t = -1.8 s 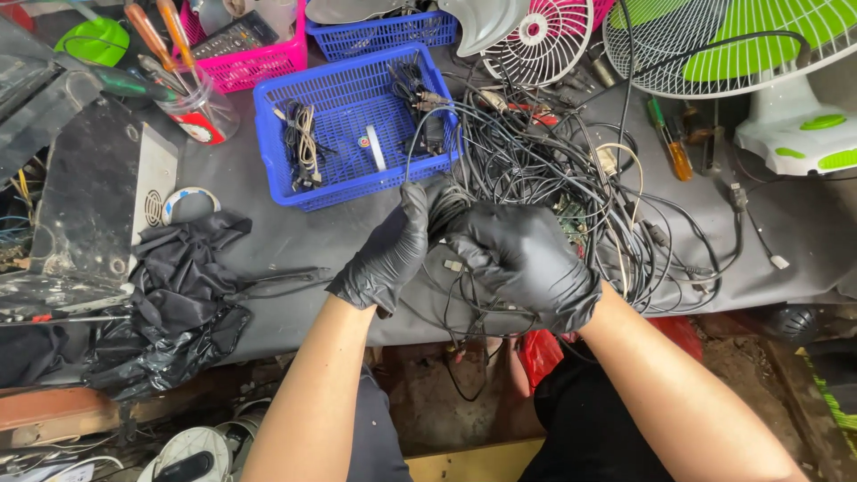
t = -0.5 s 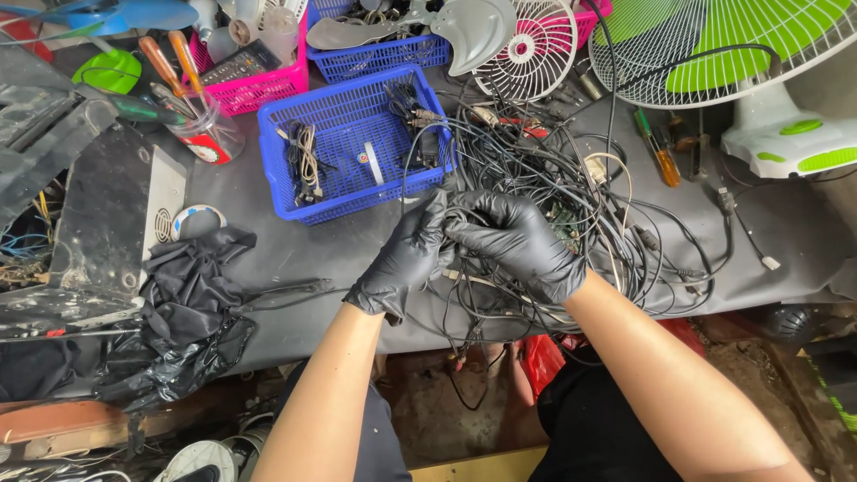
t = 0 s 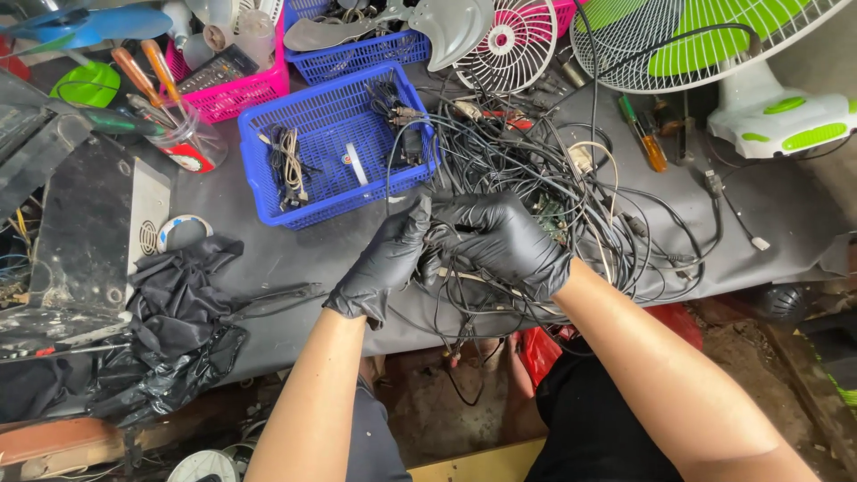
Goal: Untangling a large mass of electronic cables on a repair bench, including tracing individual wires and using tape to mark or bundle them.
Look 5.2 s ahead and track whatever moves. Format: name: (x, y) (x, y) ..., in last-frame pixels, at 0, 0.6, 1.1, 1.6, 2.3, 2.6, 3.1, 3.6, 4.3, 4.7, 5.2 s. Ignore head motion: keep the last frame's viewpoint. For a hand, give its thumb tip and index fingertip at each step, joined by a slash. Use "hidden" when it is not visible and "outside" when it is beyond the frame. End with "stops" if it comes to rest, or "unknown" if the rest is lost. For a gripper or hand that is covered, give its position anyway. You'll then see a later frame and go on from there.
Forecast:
coiled dark grey cable: (434, 241) (448, 223) (415, 193) (358, 189) (442, 241) (447, 228) (440, 246) (433, 243) (399, 232) (302, 183) (282, 182)
left hand: (430, 208)/(449, 211) (449, 206)/(445, 235) (402, 185)/(412, 206) (338, 183)/(373, 201) (451, 241)/(443, 226) (450, 226)/(446, 220) (446, 226)/(455, 235) (428, 222)/(438, 252) (401, 222)/(403, 241) (287, 190)/(317, 208) (286, 186)/(304, 196)
right hand: (428, 242)/(428, 215) (451, 204)/(452, 187) (439, 205)/(432, 217) (415, 288)/(416, 281) (457, 226)/(457, 227) (463, 219)/(447, 206) (438, 235)/(450, 228) (427, 216)/(437, 229) (396, 177)/(389, 177) (350, 133)/(332, 127) (370, 169)/(360, 170)

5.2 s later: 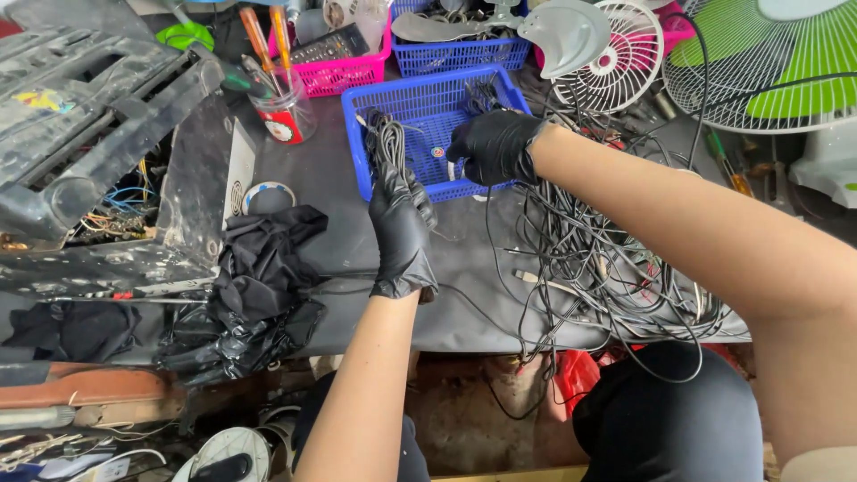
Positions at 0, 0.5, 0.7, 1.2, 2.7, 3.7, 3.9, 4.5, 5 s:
coiled dark grey cable: (392, 161) (389, 165) (390, 162) (401, 158) (517, 166) (482, 159) (482, 158) (499, 181) (491, 192)
thin white tape roll: (453, 158) (461, 146) (466, 142) (500, 160) (541, 219) (522, 215) (521, 209) (510, 228) (497, 244)
left hand: (394, 165)/(411, 178) (390, 172)/(406, 177) (396, 170)/(408, 174) (406, 156)/(412, 157) (522, 162)/(530, 165) (470, 168)/(478, 154) (475, 164)/(486, 150) (493, 196)/(491, 188) (482, 226)/(478, 189)
right hand: (469, 162)/(457, 163) (474, 161)/(480, 164) (481, 164)/(489, 168) (514, 195)/(504, 187) (554, 216)/(547, 191) (591, 200)/(586, 198) (601, 196)/(593, 188) (585, 172)/(591, 162) (621, 146)/(624, 172)

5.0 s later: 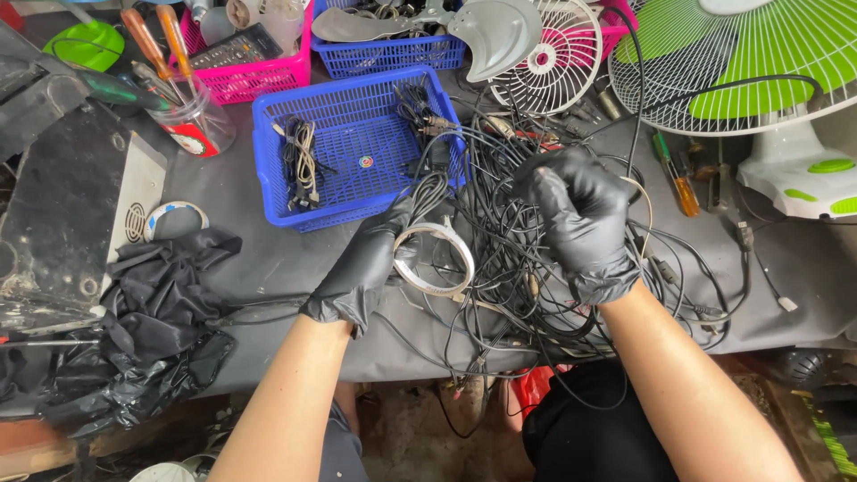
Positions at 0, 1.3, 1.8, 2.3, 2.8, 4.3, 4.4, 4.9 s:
coiled dark grey cable: (424, 204) (404, 180) (414, 184) (425, 190) (430, 189) (422, 190) (426, 189) (436, 198)
thin white tape roll: (434, 258) (442, 194) (448, 192) (455, 191) (457, 193) (449, 189) (452, 191) (457, 196)
left hand: (416, 241)/(411, 201) (402, 200)/(413, 169) (410, 207)/(420, 173) (414, 207)/(427, 187) (426, 225)/(432, 209) (414, 208)/(396, 180) (417, 210)/(400, 180) (453, 222)/(424, 173)
right hand: (523, 167)/(529, 195) (460, 223)/(457, 236) (454, 218)/(457, 233) (436, 205)/(455, 229) (444, 205)/(449, 215) (437, 211)/(444, 236) (435, 210)/(445, 237) (433, 207)/(441, 224)

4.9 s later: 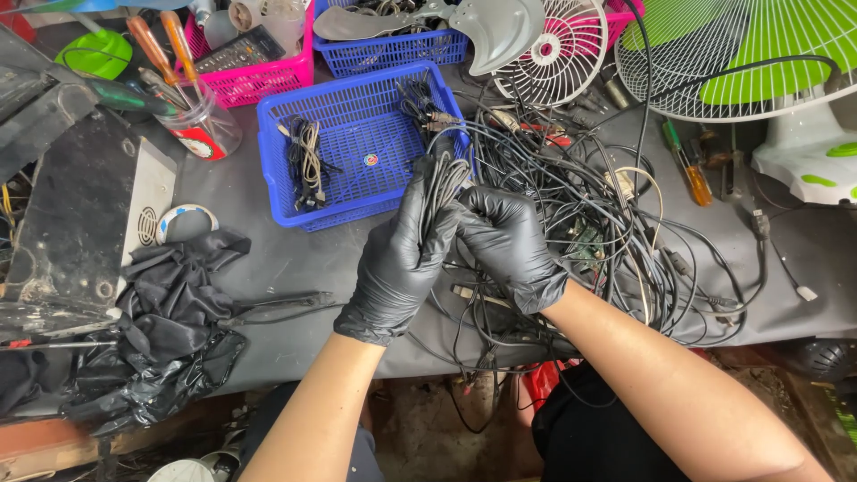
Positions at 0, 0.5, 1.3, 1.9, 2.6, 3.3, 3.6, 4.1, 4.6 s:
coiled dark grey cable: (439, 194) (417, 185) (435, 191) (412, 194) (439, 210) (449, 226) (444, 219) (453, 240) (457, 275)
thin white tape roll: (461, 191) (447, 188) (464, 190) (442, 200) (432, 183) (426, 188) (426, 181) (446, 173) (447, 218)
left hand: (457, 218)/(426, 170) (412, 202)/(393, 183) (427, 207)/(430, 215) (397, 190)/(412, 234) (421, 205)/(430, 251) (435, 223)/(436, 268) (436, 230)/(436, 265) (447, 244)/(449, 272) (448, 257)/(444, 270)
right hand: (437, 204)/(445, 221) (444, 216)/(448, 217) (442, 209)/(450, 220) (465, 210)/(460, 219) (454, 229)/(456, 201) (462, 227)/(463, 215) (454, 225)/(451, 217) (455, 228)/(451, 204) (477, 248)/(467, 235)

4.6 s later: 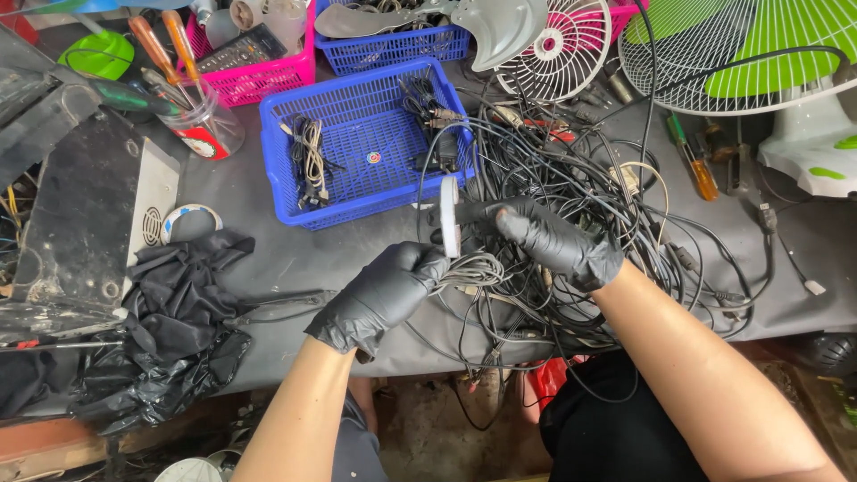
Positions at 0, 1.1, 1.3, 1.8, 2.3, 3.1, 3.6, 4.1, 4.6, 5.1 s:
coiled dark grey cable: (461, 273) (432, 234) (415, 197) (367, 195) (370, 203) (446, 253) (474, 290) (472, 284) (451, 251) (401, 197)
thin white tape roll: (450, 217) (449, 208) (433, 241) (418, 260) (435, 246) (451, 206) (461, 243) (474, 223) (467, 221) (422, 227)
left hand: (451, 255)/(448, 269) (411, 216)/(413, 242) (385, 209)/(388, 234) (357, 198)/(379, 220) (353, 192)/(360, 256) (430, 238)/(446, 267) (461, 282)/(435, 302) (465, 278)/(448, 283) (439, 252)/(426, 264) (367, 209)/(375, 231)
right hand: (480, 246)/(470, 233) (470, 323)/(465, 275) (465, 334)/(463, 290) (446, 300)/(445, 288) (450, 285)/(463, 277) (469, 253)/(460, 230) (467, 236)/(448, 226) (463, 218)/(457, 207) (477, 259)/(473, 245) (469, 278)/(464, 267)

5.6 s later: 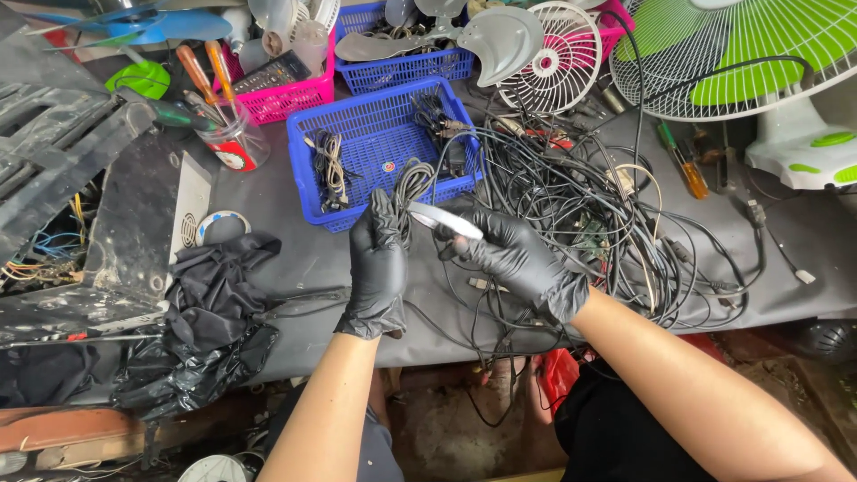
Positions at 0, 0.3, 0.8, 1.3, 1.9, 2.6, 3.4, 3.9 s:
coiled dark grey cable: (408, 198) (428, 195) (427, 218) (406, 226) (391, 222) (400, 223) (410, 225) (407, 228)
thin white tape roll: (445, 221) (471, 209) (470, 193) (418, 190) (381, 158) (377, 162) (387, 174) (382, 174)
left hand: (387, 202)/(410, 201) (414, 201)/(424, 210) (442, 215)/(431, 195) (420, 231)/(394, 218) (400, 207)/(379, 210) (399, 213)/(378, 214) (401, 215)/(385, 221) (398, 224)/(388, 218)
right hand: (442, 238)/(444, 235) (505, 191)/(467, 213) (483, 189)/(469, 171) (419, 203)/(424, 193) (374, 175)/(377, 175) (380, 184)/(383, 173) (388, 193)/(395, 186) (591, 93)/(578, 97)

